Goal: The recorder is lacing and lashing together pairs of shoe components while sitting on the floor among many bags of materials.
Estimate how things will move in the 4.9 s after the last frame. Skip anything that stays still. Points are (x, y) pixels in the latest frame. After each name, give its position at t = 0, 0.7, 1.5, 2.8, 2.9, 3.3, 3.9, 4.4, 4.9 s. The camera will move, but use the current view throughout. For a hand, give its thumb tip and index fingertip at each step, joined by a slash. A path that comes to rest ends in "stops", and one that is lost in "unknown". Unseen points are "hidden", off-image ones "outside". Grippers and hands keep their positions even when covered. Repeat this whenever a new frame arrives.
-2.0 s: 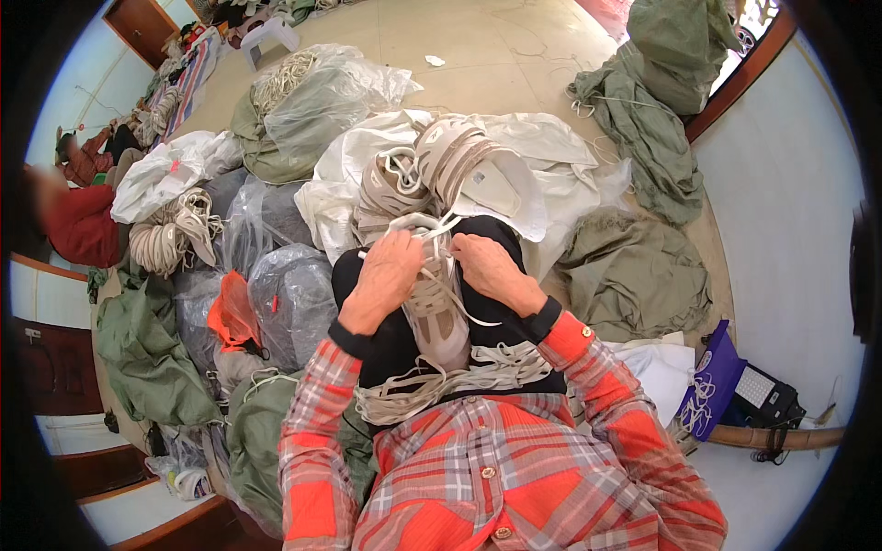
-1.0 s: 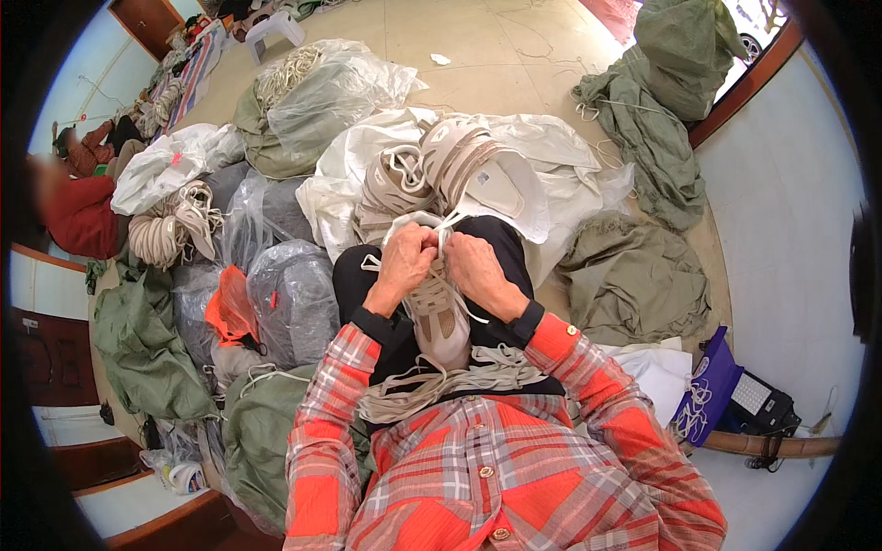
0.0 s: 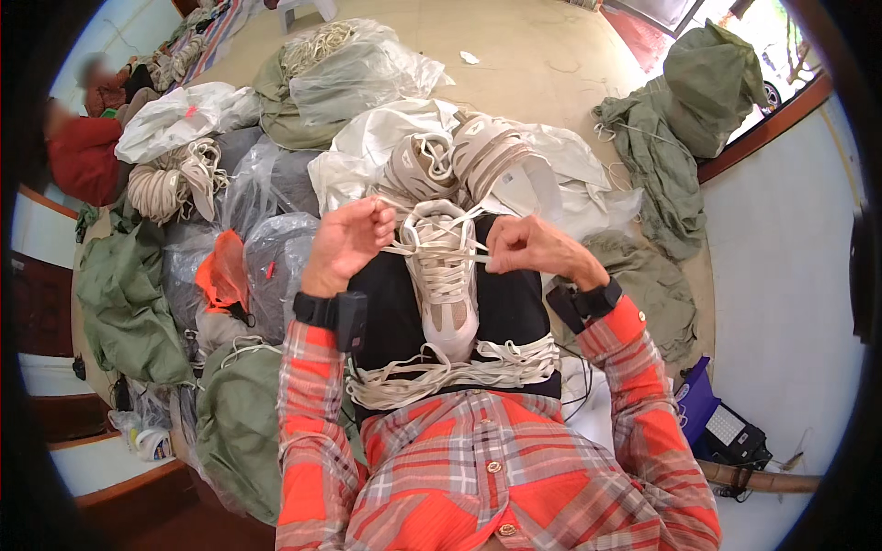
beige shoe upper: (442, 278) (442, 278) (442, 278) (442, 278) (442, 278) (440, 282) (523, 235) (551, 203) (535, 192)
white shoelace: (438, 253) (445, 247) (438, 248) (451, 273) (453, 278) (444, 267) hidden hidden hidden
stack of beige shoe uppers: (491, 156) (491, 156) (491, 156) (491, 156) (491, 156) (494, 162) (466, 140) (500, 163) (492, 154)
beige shoe upper: hidden hidden hidden hidden hidden hidden (525, 274) (525, 274) (454, 286)
left hand: (370, 203)/(379, 208) (322, 245)/(330, 247) (363, 244)/(360, 247) (448, 235)/(456, 223) (444, 257)/(459, 245) (436, 227)/(423, 225) (499, 202)/(504, 179) (506, 194)/(513, 191) (425, 266)/(415, 241)
right hand: (495, 269)/(506, 267) (496, 270)/(496, 264) (481, 259)/(483, 271) (457, 247)/(454, 239) (471, 256)/(465, 243) (549, 199)/(566, 171) (534, 149)/(537, 144) (587, 195)/(583, 196) (456, 254)/(451, 237)

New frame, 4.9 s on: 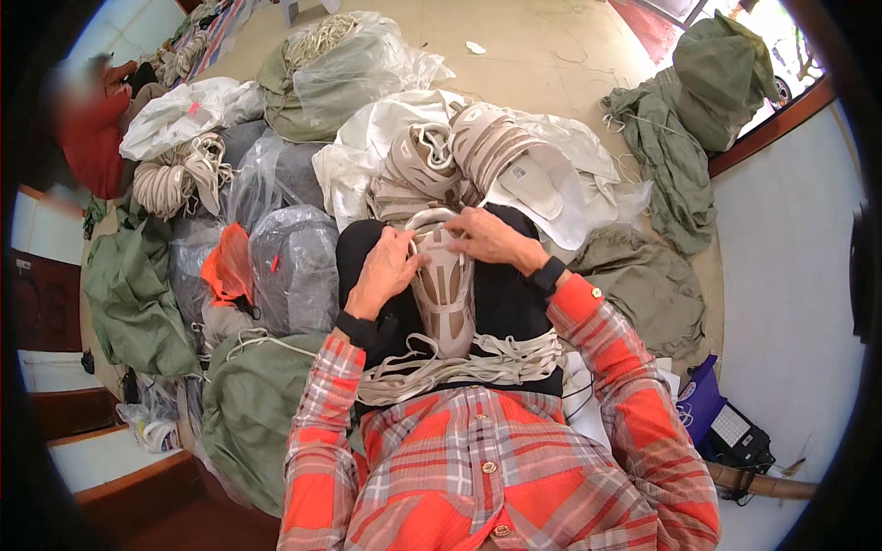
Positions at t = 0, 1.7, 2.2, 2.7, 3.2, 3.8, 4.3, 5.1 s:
white shoelace: hidden (436, 313) (419, 281) (487, 334) (534, 310) (531, 305) stops
left hand: (422, 259)/(412, 234) (271, 288)/(276, 266) (187, 281)/(192, 285) (323, 415)/(324, 414) (431, 309)/(429, 302) (434, 310)/(431, 300) stops
right hand: (453, 247)/(448, 230) (515, 299)/(518, 302) (586, 286)/(586, 288) (617, 258)/(609, 252) (467, 296)/(470, 289) (460, 303)/(464, 299) (467, 310)/(459, 300) (464, 308)/(456, 293)

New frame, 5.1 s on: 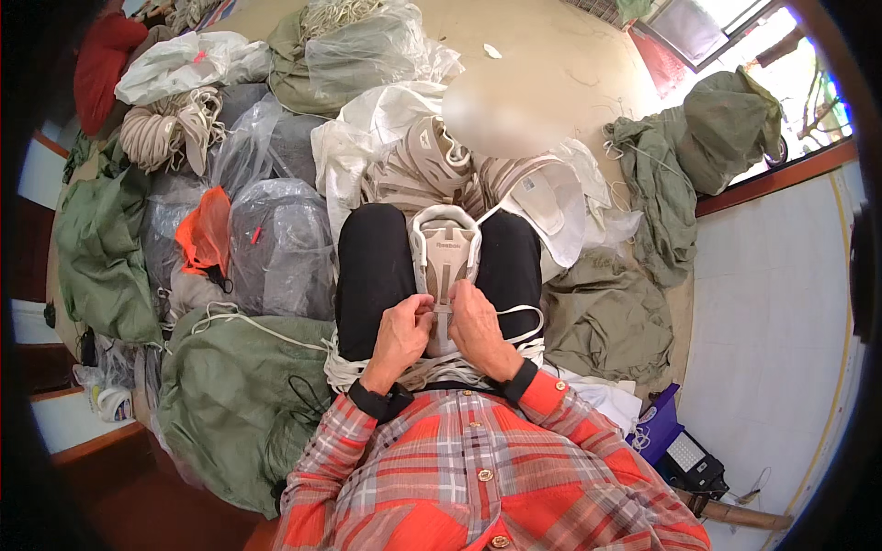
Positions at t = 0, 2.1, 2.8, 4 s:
white shoelace: (521, 317) (440, 305) (506, 313) (473, 287)
left hand: (430, 313)/(430, 298) (318, 309)/(331, 302) (443, 300)/(435, 305) (478, 304)/(475, 295)
right hand: (458, 311)/(452, 295) (555, 324)/(549, 319) (656, 305)/(660, 270) (481, 298)/(478, 293)

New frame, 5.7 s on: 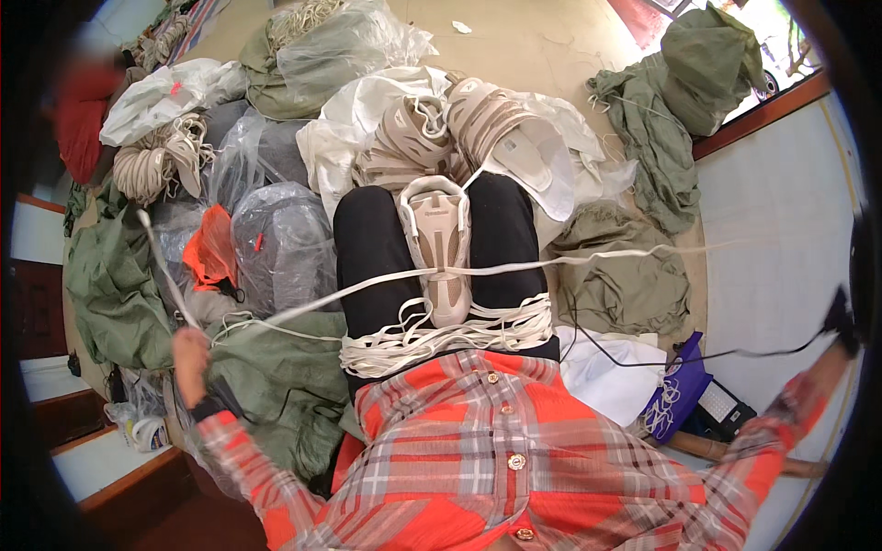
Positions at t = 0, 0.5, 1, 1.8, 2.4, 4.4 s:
white shoelace: (441, 271) (456, 276) (451, 272) (460, 271) (456, 274) (367, 199)
left hand: (194, 323)/(197, 330) (447, 266)/(455, 261) (449, 267)/(458, 266) (454, 259)/(456, 261) (447, 256)/(445, 251) (117, 109)/(119, 104)

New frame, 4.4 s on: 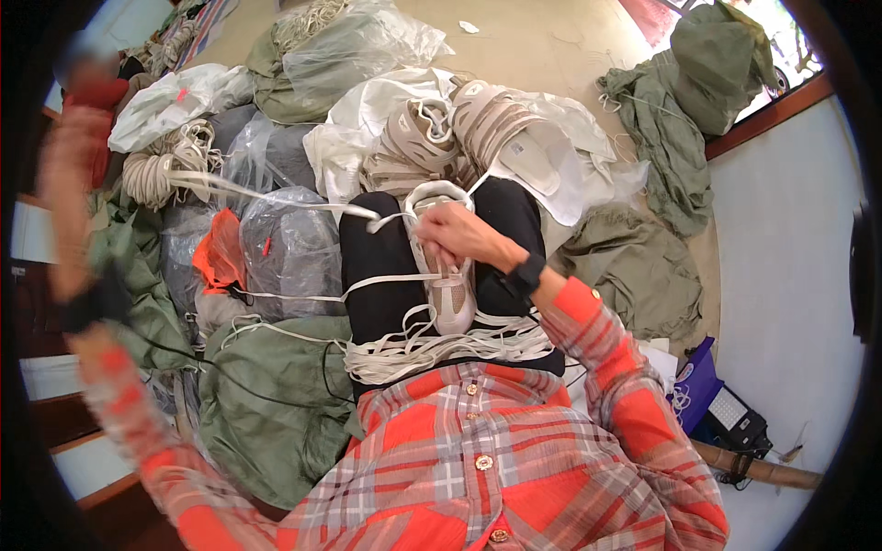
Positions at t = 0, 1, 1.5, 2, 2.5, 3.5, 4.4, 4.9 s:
beige shoe upper: (445, 259) (432, 258) (432, 258) (432, 258) (439, 253) (433, 242) (429, 233) (449, 215)
white shoelace: (351, 214) (372, 302) (389, 319) (414, 314) (435, 288) (429, 279) (422, 227) hidden
left hand: (95, 141)/(97, 135) (244, 361)/(247, 369) (212, 368)/(210, 371) (320, 284)/(325, 279) (420, 284)/(414, 294) (417, 298)/(412, 295) (421, 291)/(411, 295) (451, 253)/(455, 264)
right hand: (420, 231)/(428, 246) (509, 240)/(527, 249) (525, 278)/(537, 279) (476, 314)/(476, 314) (439, 279)/(433, 278) (433, 282)/(437, 282) (426, 257)/(418, 257) (421, 261)/(420, 256)

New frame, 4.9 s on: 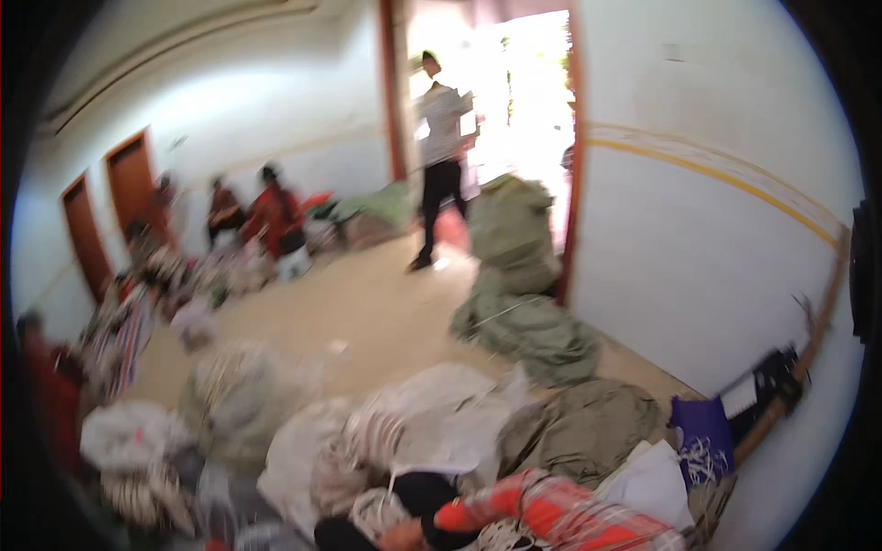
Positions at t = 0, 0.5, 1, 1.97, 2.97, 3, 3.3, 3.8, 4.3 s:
beige shoe upper: (380, 518) (374, 513) (373, 527) (382, 532) (388, 539) (387, 540) (390, 537) (368, 519) (374, 530)
white shoelace: hidden hidden hidden (374, 542) (381, 549) (381, 549) (380, 545) (367, 517) (374, 529)
left hand: (401, 538)/(411, 543) (406, 546)/(416, 550) outside outside outside outside outside outside outside
right hand: outside/(385, 550) outside/(398, 550) outside (380, 542)/(380, 549) (388, 544)/outside stops

